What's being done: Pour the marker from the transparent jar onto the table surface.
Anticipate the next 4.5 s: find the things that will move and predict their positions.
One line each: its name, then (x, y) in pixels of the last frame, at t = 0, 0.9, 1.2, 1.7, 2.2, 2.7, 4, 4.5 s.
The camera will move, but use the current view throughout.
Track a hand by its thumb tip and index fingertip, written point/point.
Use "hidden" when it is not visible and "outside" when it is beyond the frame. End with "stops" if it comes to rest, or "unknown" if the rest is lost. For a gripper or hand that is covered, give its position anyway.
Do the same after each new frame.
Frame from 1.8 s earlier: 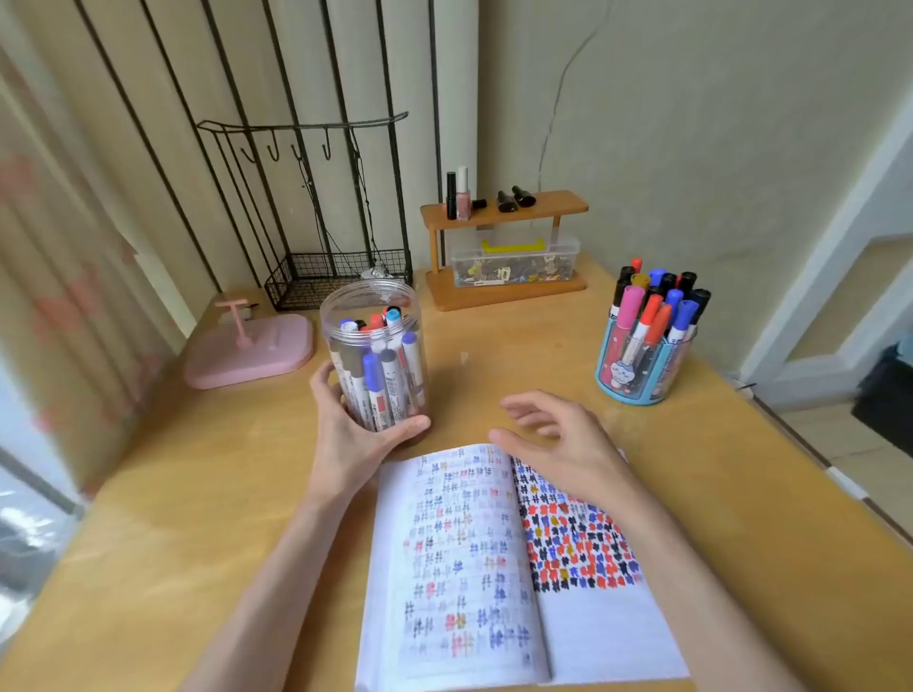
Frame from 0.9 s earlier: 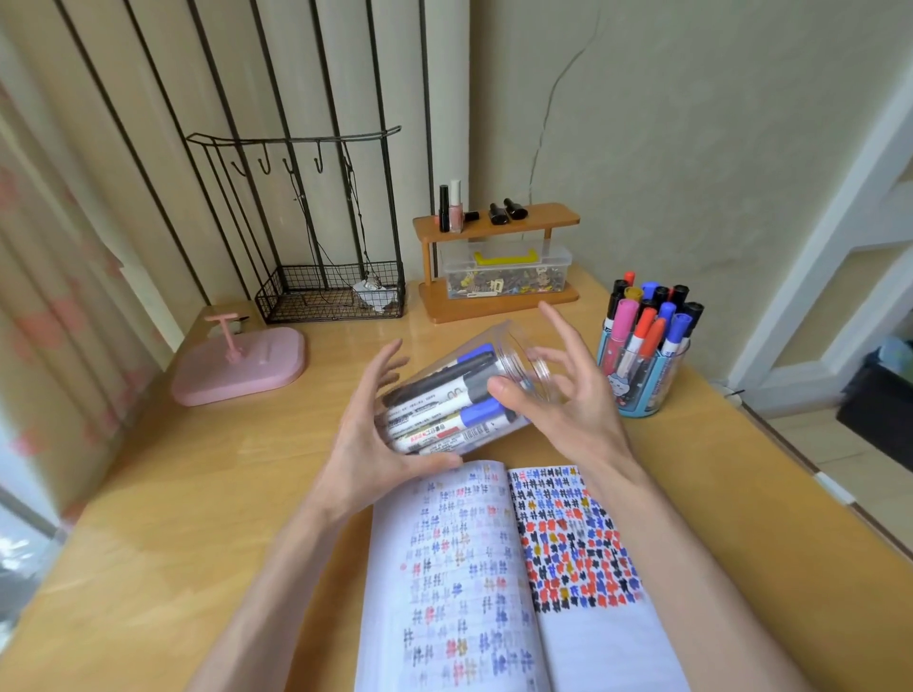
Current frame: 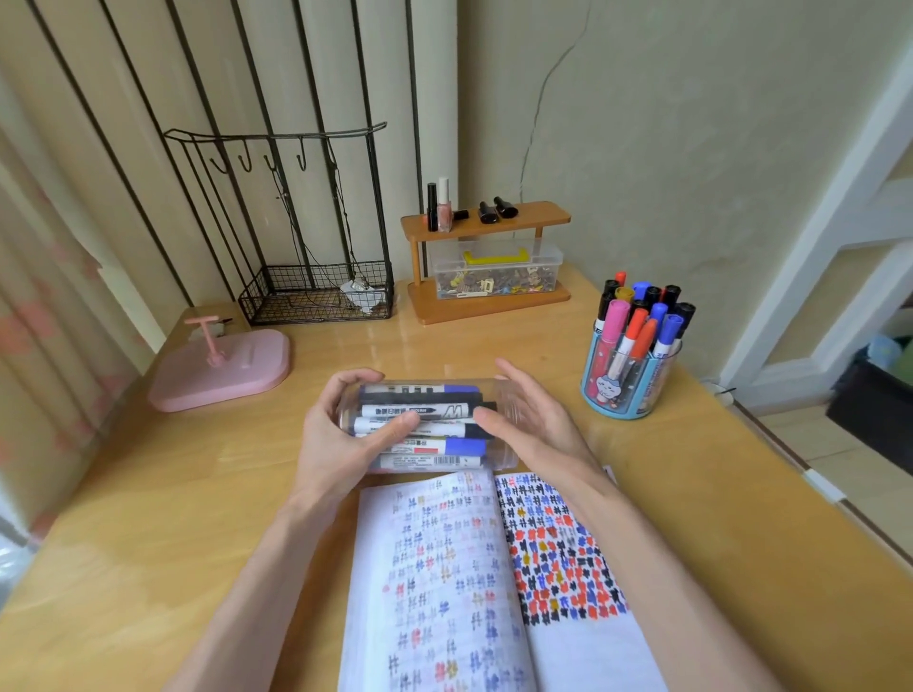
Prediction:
transparent plastic jar: (432, 425) (412, 407) (408, 403) (373, 404) (408, 405) (365, 401) (362, 389) (376, 393)
bunch of assorted markers: (422, 427) (422, 412) (426, 412) (414, 417) (431, 416) (424, 419) (427, 429) (441, 434)
left hand: (423, 419)/(384, 385) (394, 392)/(367, 344) (392, 386)/(366, 346) (353, 386)/(331, 343) (392, 380)/(375, 330) (336, 367)/(325, 324) (328, 356)/(315, 313) (369, 370)/(345, 303)
right hand: (473, 410)/(495, 352) (487, 390)/(485, 377) (472, 420)/(485, 380) (497, 393)/(485, 391) (517, 382)/(496, 395) (517, 383)/(501, 401) (503, 398)/(486, 400) (505, 397)/(489, 400)

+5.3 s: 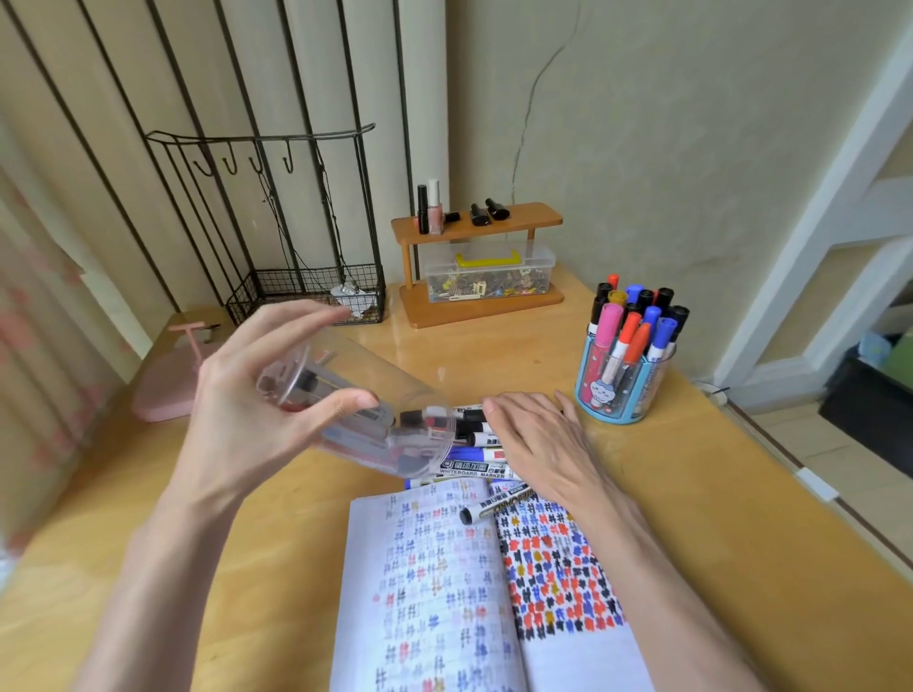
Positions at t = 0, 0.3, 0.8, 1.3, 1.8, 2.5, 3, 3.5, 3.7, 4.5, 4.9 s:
transparent plastic jar: (359, 405) (353, 405) (354, 408) (355, 413) (317, 392) (258, 381) (220, 383) (145, 378) (212, 399) (282, 405) (347, 396)
bunch of assorted markers: (449, 448) (456, 447) (457, 445) (466, 438) (506, 439) (450, 442) stops
left hand: (373, 396)/(348, 312) (380, 390)/(343, 301) (390, 411)/(365, 307) (392, 420)/(371, 322) (346, 399)/(314, 298) (268, 372)/(237, 278) (213, 353)/(189, 275) outside (98, 366)/(124, 306) (155, 347)/(210, 321) (268, 374)/(284, 341)
right hand: (493, 404)/(482, 406) (492, 405)/(478, 405) (488, 409)/(478, 400) (438, 455)/(448, 381) (376, 501)/(396, 362) (345, 460)/(356, 434) (342, 463)/(346, 444) (353, 387)/(359, 381) (431, 393)/(443, 367) (418, 422)/(425, 353) (406, 446)/(429, 338)

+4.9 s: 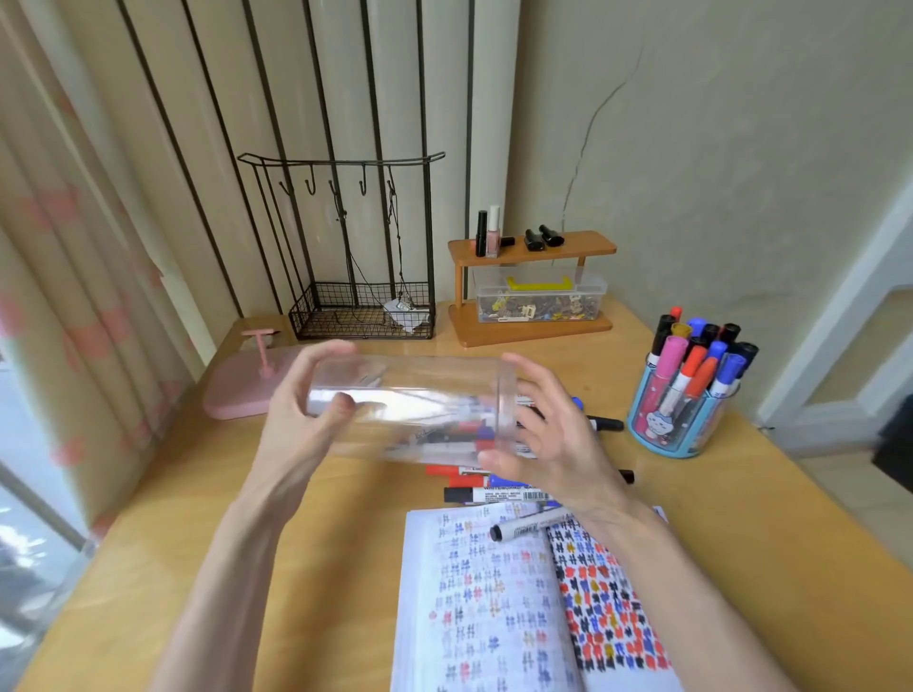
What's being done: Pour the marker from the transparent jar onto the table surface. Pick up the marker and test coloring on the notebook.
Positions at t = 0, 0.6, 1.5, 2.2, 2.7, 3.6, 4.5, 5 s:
transparent plastic jar: (414, 410) (572, 398) (773, 457) stops
bunch of assorted markers: (506, 464) (506, 464) (539, 440) (513, 433) (509, 435) (497, 452) (501, 444) (491, 448)
slim red marker: (332, 394) (332, 394) (332, 394) (332, 394) (332, 394) hidden (405, 400) (447, 413)
red marker cap: hidden (355, 369) (355, 369) (355, 369) (355, 369) (355, 369) (378, 404) (421, 432)
pair of slim markers: (351, 399) (351, 399) (351, 399) (351, 399) (351, 399) (351, 399) (417, 393) (423, 406)
left hand: (361, 385)/(363, 354) (514, 498)/(483, 356) (556, 485)/(560, 454) (544, 475)/(548, 446) (541, 468)/(544, 442) (395, 380)/(393, 375) (384, 410)/(392, 401) (441, 439)/(440, 439)
right hand: (475, 462)/(500, 360) (603, 394)/(672, 286) (760, 421)/(876, 346) (506, 378)/(505, 358) (484, 362)/(490, 369) (496, 409)/(499, 424) (478, 427)/(488, 422) (496, 429)/(489, 426)

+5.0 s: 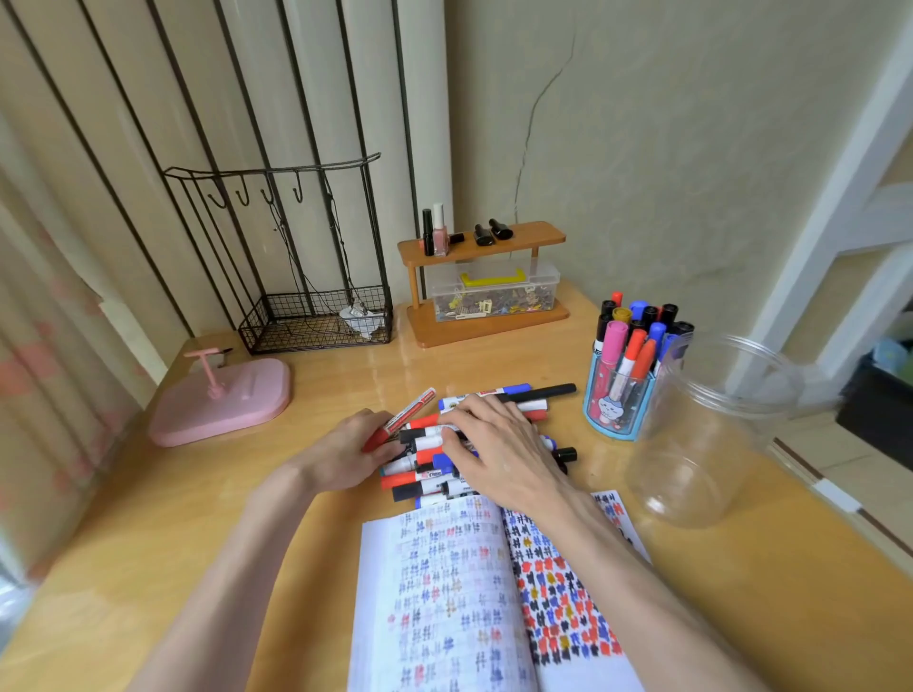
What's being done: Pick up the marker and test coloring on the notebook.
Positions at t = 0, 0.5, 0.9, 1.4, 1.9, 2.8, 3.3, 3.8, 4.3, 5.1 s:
bunch of assorted markers: (445, 449) (445, 449) (467, 449) stops
slim red marker: (402, 418) (400, 417) (379, 426) (388, 421) (364, 387) (623, 579) (650, 595) (653, 604) (741, 563) (734, 616)
red marker cap: (377, 439) (371, 431) (354, 432) (340, 420) (324, 406) (552, 600) (588, 619) (578, 628) (523, 632) outside
pair of slim markers: (375, 415) (379, 432) (383, 447) stops
left hand: (398, 444)/(396, 444) (382, 433)/(393, 418) (374, 429)/(374, 410) (354, 425)/(353, 426) (328, 404)/(330, 410) (569, 601)/(549, 634) (606, 619)/(592, 623) (589, 622)/(587, 656) (552, 639)/(540, 632) outside/(624, 683)
right hand: (447, 430)/(443, 427) (446, 426)/(438, 416) (460, 419)/(452, 420) (504, 418)/(490, 410) (516, 457)/(508, 450) (581, 550)/(582, 592) (599, 564)/(608, 611) (592, 582)/(597, 627) (690, 522)/(678, 555) (678, 595)/(695, 629)

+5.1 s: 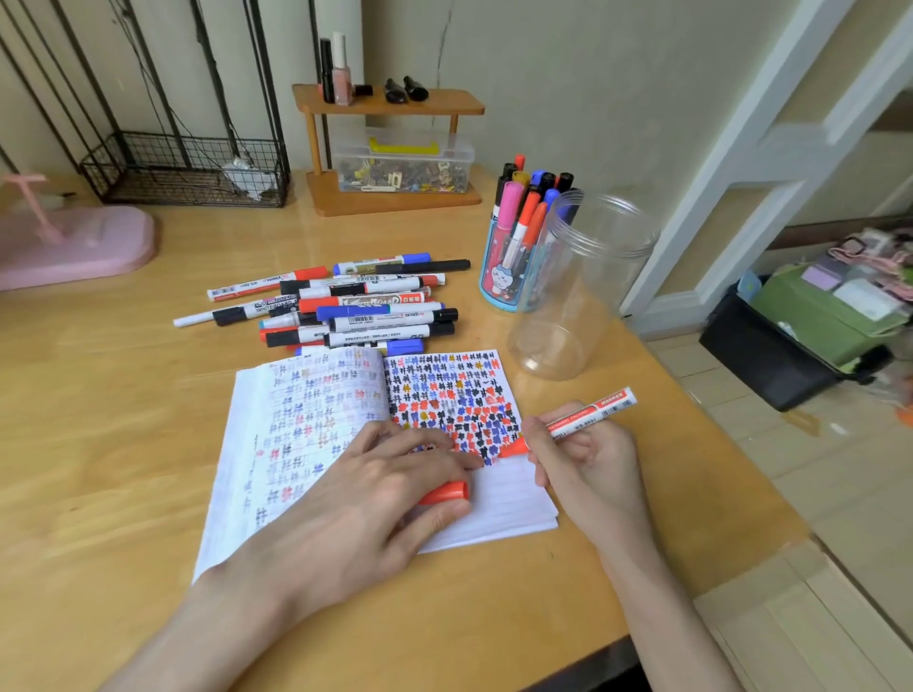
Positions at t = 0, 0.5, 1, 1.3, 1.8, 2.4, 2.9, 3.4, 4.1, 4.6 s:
slim red marker: (566, 424) (566, 427) (577, 423) (574, 412) (509, 425) (496, 427) (488, 422) (462, 372) (648, 171) (544, 307)
red marker cap: (445, 492) (443, 492) (442, 485) (426, 458) (420, 447) (412, 441) (414, 441) (412, 414) (711, 115) (558, 271)
left hand: (467, 497)/(472, 483) (467, 496)/(469, 487) (468, 488)/(474, 473) (461, 478)/(437, 443) (453, 469)/(427, 444) (442, 451)/(425, 430) (450, 445)/(424, 437) (440, 408)/(423, 424) (461, 402)/(471, 404) (440, 397)/(451, 394)
right hand: (529, 420)/(538, 445) (527, 426)/(535, 443) (533, 424)/(537, 438) (526, 411)/(537, 409) (479, 423)/(476, 429) (461, 431)/(456, 431) (461, 428)/(448, 431) (472, 400)/(458, 349) (634, 165)/(712, 95) (539, 253)/(573, 222)

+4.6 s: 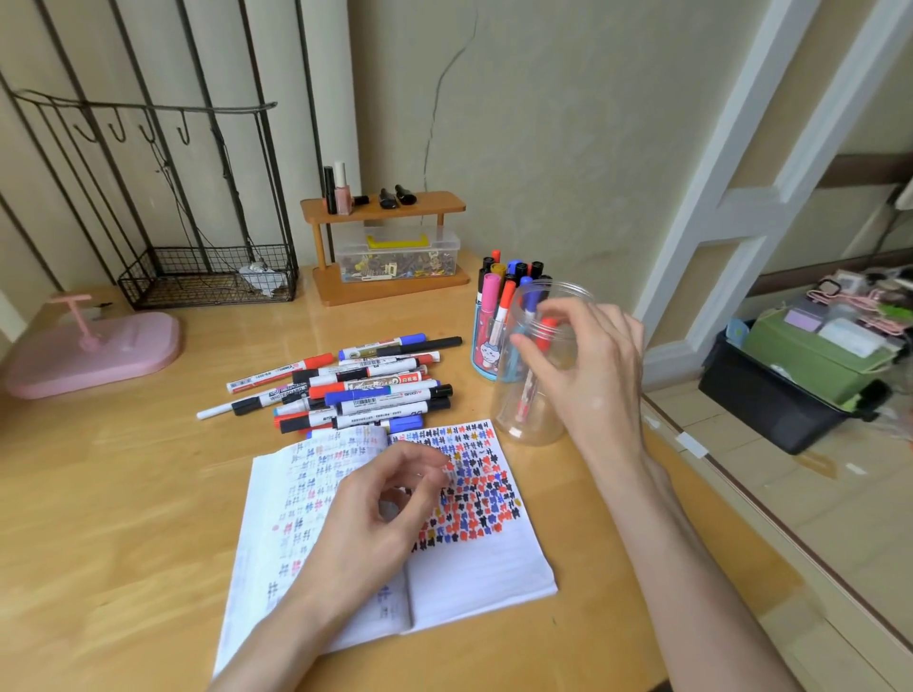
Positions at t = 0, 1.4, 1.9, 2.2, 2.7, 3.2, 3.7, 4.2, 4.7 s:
black whiteboard marker: (391, 411) (379, 407) (440, 398) (473, 437) (515, 458) (582, 430) (569, 476) stops
black marker cap: hidden hidden (402, 447) (411, 479) (420, 477) (430, 475) (430, 507) (428, 505) (427, 497)
left hand: (437, 472)/(446, 469) (386, 465)/(407, 463) (422, 463)/(404, 430) (433, 476)/(427, 487) (456, 496)/(453, 530) (428, 476)/(440, 499) (451, 513)/(442, 504) (447, 506)/(441, 499) (441, 507)/(451, 489)
right hand: (515, 337)/(540, 310) (389, 413)/(386, 394) (444, 398)/(444, 395) (438, 447)/(435, 455) (471, 465)/(471, 483) (550, 435)/(545, 444) (532, 484)/(534, 501) (529, 489)/(533, 502) (527, 491)/(531, 502)

